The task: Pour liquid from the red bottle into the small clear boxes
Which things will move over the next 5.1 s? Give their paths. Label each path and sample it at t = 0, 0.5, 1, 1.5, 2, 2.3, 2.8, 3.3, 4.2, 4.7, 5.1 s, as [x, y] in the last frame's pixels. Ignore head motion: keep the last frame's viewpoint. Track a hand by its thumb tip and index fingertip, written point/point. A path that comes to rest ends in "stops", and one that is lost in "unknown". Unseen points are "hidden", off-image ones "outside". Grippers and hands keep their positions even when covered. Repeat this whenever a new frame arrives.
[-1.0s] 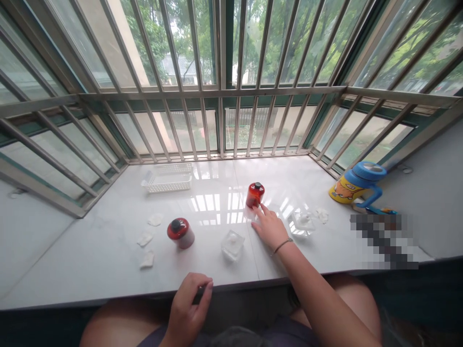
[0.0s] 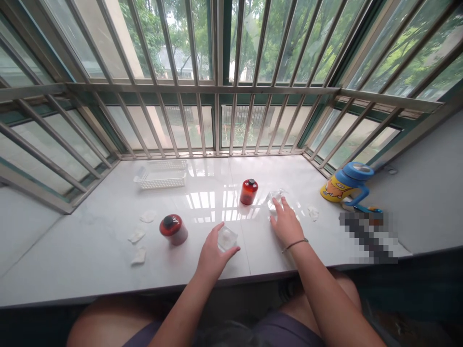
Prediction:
white pump nozzle: [227, 234] [227, 237] [228, 237] [228, 236] [228, 235] [228, 236] [228, 235] [229, 235] [234, 232] [258, 230] [322, 225]
left hand: [235, 247]/[224, 225] [233, 249]/[233, 234] [234, 249]/[232, 237] [231, 248]/[234, 234] [234, 250]/[228, 235] [235, 250]/[226, 234] [235, 250]/[227, 236] [236, 250]/[227, 231] [234, 250]/[221, 235] [236, 251]/[223, 231] [234, 251]/[218, 223]
right hand: [274, 216]/[274, 200] [270, 209]/[267, 193] [276, 210]/[275, 198] [229, 242]/[229, 230] [237, 240]/[238, 224] [252, 240]/[253, 227] [245, 246]/[245, 231] [243, 248]/[242, 233] [233, 239]/[240, 222] [256, 232]/[266, 219] [312, 221]/[324, 217]

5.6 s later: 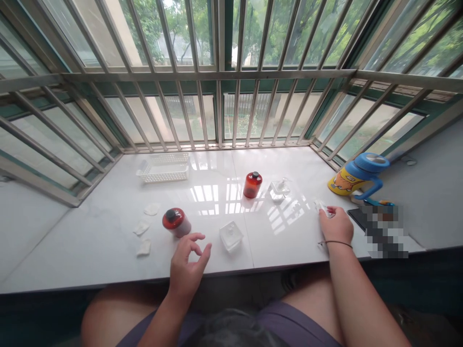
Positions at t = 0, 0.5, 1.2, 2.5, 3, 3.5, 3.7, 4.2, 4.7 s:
red bottle: [176, 223] [176, 223] [197, 230] [198, 228] [197, 227] [191, 225] [193, 228] [197, 228] [197, 228]
black bottle cap: [171, 215] [171, 215] [193, 225] [194, 221] [194, 222] [191, 222] [199, 218] [306, 232] [312, 231]
left hand: [206, 245]/[198, 257] [185, 221]/[160, 207] [206, 227]/[199, 221] [208, 226]/[192, 221] [208, 226]/[191, 218] [193, 221]/[190, 220] [206, 226]/[192, 217] [209, 227]/[194, 219] [209, 227]/[195, 220]
right hand: [321, 210]/[327, 209] [312, 215]/[318, 210] [255, 242]/[254, 233] [237, 249]/[239, 227] [206, 242]/[204, 224] [189, 225]/[190, 223] [196, 222]/[193, 217] [299, 231]/[303, 228] [302, 224]/[305, 219]

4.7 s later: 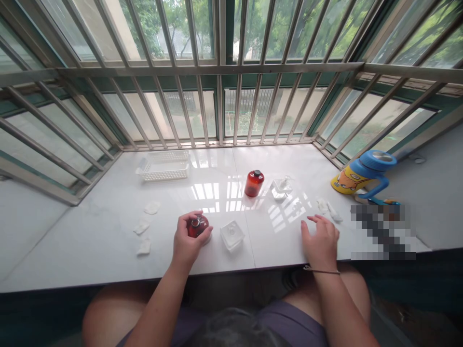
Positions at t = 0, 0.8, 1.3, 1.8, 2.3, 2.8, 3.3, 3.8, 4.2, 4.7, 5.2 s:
red bottle: [198, 227] [203, 230] [212, 234] [213, 230] [216, 230] [212, 232] [214, 231] [221, 242] [222, 248] [227, 248] [228, 248]
small clear box: [232, 236] [235, 236] [250, 239] stops
black bottle cap: [315, 230] [326, 227] stops
left hand: [210, 227]/[196, 220] [213, 233]/[202, 223] [222, 242]/[217, 229] [220, 239]/[215, 218] [228, 243]/[215, 214] [195, 229]/[193, 208] [226, 237]/[212, 217] [231, 256]/[221, 230] [228, 262]/[225, 228] [232, 262]/[231, 230] [239, 270]/[230, 231]
right hand: [305, 223]/[308, 218] [232, 243]/[240, 223] [249, 249]/[254, 227] [245, 246]/[255, 228] [248, 249]/[258, 228] [249, 251]/[258, 231] [249, 251]/[259, 230] [251, 252]/[259, 228] [254, 255]/[254, 228] [255, 254]/[250, 226] [256, 253]/[246, 226]

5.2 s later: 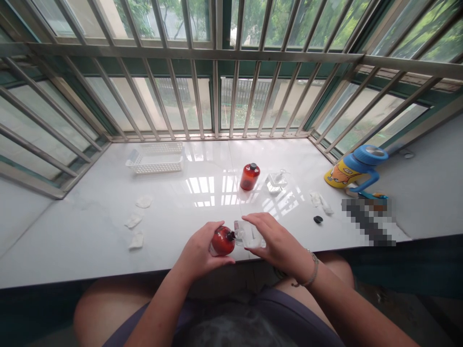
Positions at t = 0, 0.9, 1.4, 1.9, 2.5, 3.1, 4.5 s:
small clear box: [248, 234] [247, 233] [246, 232] [245, 232] [244, 231] [244, 231] [242, 228]
left hand: [233, 262]/[225, 224] [230, 255]/[225, 224] [229, 254]/[224, 223] [229, 254]/[223, 223] [228, 254]/[223, 223] stops
right hand: [251, 245]/[241, 219] [255, 243]/[235, 215] [256, 242]/[234, 213] [256, 241]/[232, 215] [256, 241]/[234, 217] [253, 238]/[232, 217] [252, 224]/[230, 216]

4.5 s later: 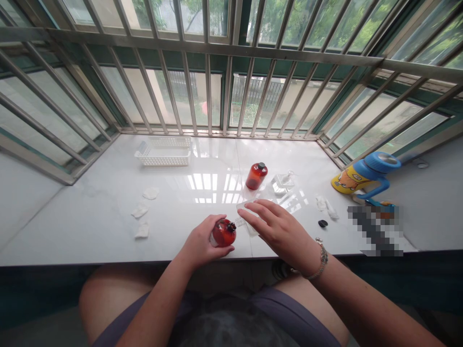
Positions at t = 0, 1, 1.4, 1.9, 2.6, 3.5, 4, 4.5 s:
small clear box: [250, 225] [249, 223] [249, 222] [249, 219] [249, 212] [248, 209] [247, 207] [246, 205]
right hand: [260, 222]/[239, 213] [258, 222]/[237, 213] [258, 220]/[237, 213] [256, 221]/[237, 214] [255, 220]/[236, 215] [252, 221]/[233, 217] [249, 222]/[232, 218] [248, 223]/[229, 221]

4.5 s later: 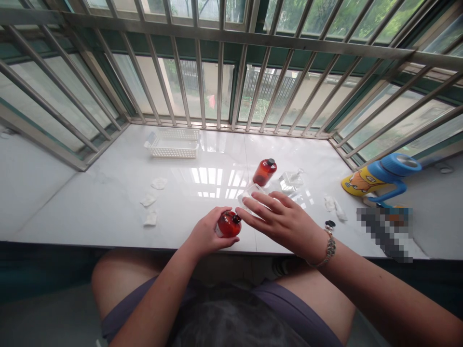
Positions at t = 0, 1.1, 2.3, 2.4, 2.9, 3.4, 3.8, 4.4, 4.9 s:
red bottle: [229, 225] [228, 225] [202, 207] [198, 199] [201, 188] stops
small clear box: [255, 200] [252, 198] [279, 218] [281, 218] [282, 214] stops
round white cotton pad: [158, 184] [158, 184] [158, 184] [158, 184] [158, 184] [161, 188] [162, 191] [217, 226] [229, 207]
left hand: [237, 240]/[233, 211] [237, 240]/[232, 211] [214, 212]/[201, 194] [211, 203]/[195, 187] [212, 191]/[196, 176] [169, 187]/[165, 183] [169, 198]/[168, 193] [226, 254]/[226, 234] [236, 226]/[235, 210]
right hand: [257, 217]/[238, 213] [255, 219]/[237, 216] [271, 223]/[283, 205] [273, 223]/[286, 208] [281, 224]/[296, 206] [328, 251]/[331, 245] [319, 252]/[321, 247] [319, 249]/[319, 239] [319, 249]/[318, 239]

